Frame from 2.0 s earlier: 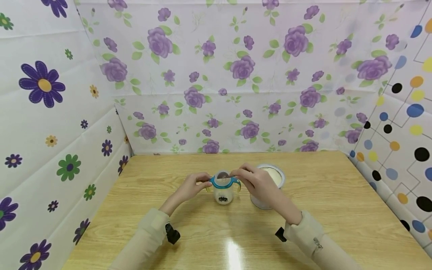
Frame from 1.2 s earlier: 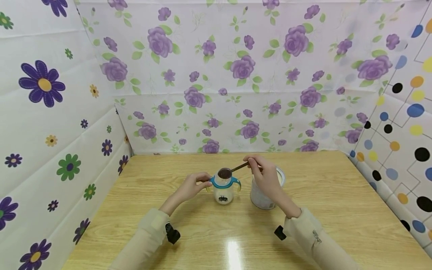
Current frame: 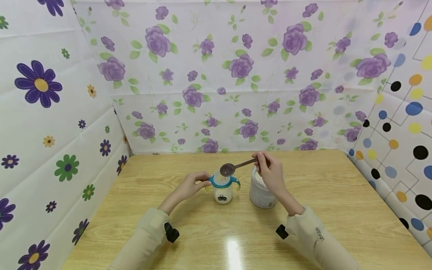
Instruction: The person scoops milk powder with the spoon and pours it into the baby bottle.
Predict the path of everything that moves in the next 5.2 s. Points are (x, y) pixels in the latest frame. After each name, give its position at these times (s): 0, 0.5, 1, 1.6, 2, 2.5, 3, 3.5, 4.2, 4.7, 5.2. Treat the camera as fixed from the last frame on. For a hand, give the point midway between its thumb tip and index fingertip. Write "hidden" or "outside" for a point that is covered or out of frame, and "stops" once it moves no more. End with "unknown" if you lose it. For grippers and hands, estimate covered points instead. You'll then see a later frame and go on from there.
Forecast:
dark brown spoon: (240, 165) (244, 164) (250, 162) (254, 160) (259, 160) (264, 159) (271, 161) (273, 161) (277, 164) stops
right hand: (252, 155) (256, 154) (263, 153) (268, 152) (273, 151) (278, 152) (284, 152) (286, 151) (286, 151) (284, 151) (277, 154)

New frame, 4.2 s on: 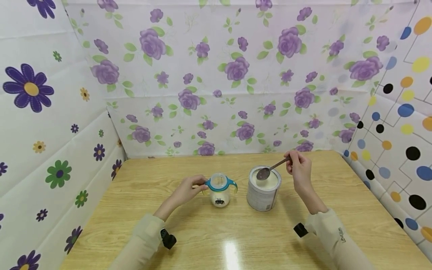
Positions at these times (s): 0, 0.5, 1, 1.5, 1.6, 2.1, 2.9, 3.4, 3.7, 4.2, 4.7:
dark brown spoon: (274, 167) (277, 167) (275, 167) (270, 167) (269, 166) (266, 167) (267, 172) (270, 173) (270, 171) (272, 169) (274, 167)
right hand: (283, 153) (281, 153) (273, 156) (267, 157) (267, 157) (268, 157) (271, 160) (277, 160) (279, 160) (282, 160) (282, 160)

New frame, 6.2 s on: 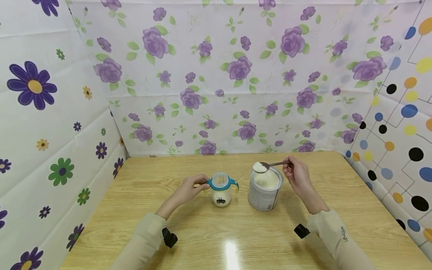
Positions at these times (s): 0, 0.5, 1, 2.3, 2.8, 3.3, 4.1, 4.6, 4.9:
dark brown spoon: (273, 164) (271, 164) (269, 163) (263, 163) (261, 163) (258, 163) (252, 162) (249, 162) (246, 164)
right hand: (283, 157) (281, 157) (279, 156) (273, 155) (271, 155) (267, 154) (262, 154) (259, 155) (256, 156)

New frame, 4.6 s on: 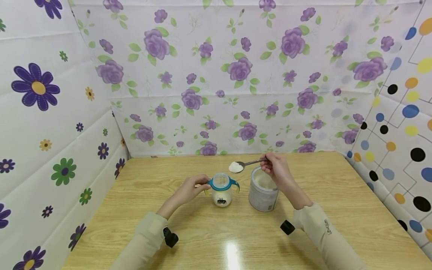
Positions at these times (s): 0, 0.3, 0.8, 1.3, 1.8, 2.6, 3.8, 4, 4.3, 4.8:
dark brown spoon: (249, 163) (246, 164) (244, 166) (240, 166) (236, 168) (231, 174) (230, 180) (230, 179) (230, 177) (232, 175)
right hand: (259, 155) (256, 156) (253, 157) (249, 157) (244, 159) (231, 164) (229, 179) (230, 178) (231, 176) (235, 172)

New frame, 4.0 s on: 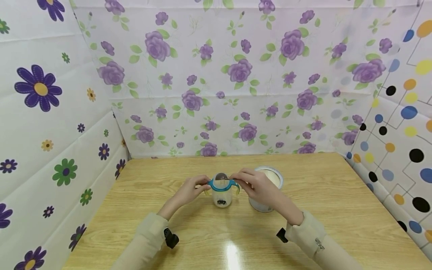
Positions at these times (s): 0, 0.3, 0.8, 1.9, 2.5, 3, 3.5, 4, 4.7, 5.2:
dark brown spoon: (230, 179) (230, 178) (232, 175) (237, 169) (242, 167) (247, 167) (250, 168) (253, 169) (257, 169) (262, 166)
right hand: (230, 179) (231, 177) (235, 173) (244, 163) (249, 159) (255, 158) (258, 156) (262, 156) (267, 154) (273, 153)

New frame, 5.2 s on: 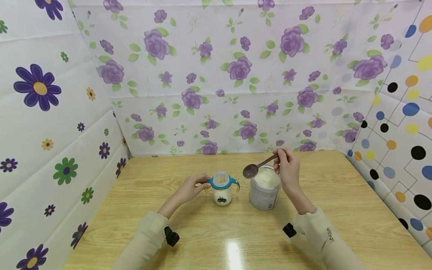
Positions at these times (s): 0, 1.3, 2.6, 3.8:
dark brown spoon: (262, 164) (270, 162) (271, 170) (269, 171)
right hand: (272, 151) (278, 147) (264, 163) (275, 157)

